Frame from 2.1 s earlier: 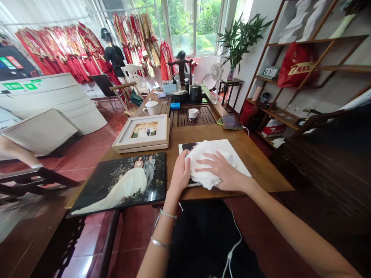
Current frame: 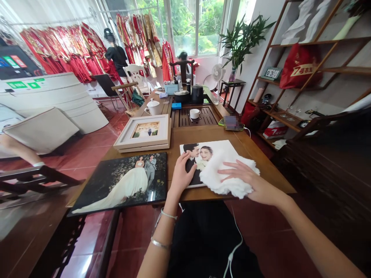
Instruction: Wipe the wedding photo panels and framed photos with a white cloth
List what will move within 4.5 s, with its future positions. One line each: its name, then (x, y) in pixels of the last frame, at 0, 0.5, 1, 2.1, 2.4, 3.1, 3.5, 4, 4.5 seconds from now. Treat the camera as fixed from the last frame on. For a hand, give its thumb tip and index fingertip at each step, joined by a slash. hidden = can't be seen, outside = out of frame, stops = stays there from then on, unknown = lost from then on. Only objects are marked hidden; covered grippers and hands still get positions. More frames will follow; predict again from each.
white cloth: (230, 171) (219, 144) (209, 145) (218, 157) (221, 176) (217, 146) (228, 170) (223, 143) (228, 173)
right hand: (243, 190)/(221, 182) (221, 157)/(210, 146) (208, 156)/(198, 146) (226, 175)/(207, 163) (231, 195)/(211, 188) (220, 160)/(206, 149) (242, 187)/(219, 178) (227, 156)/(214, 145) (244, 193)/(219, 182)

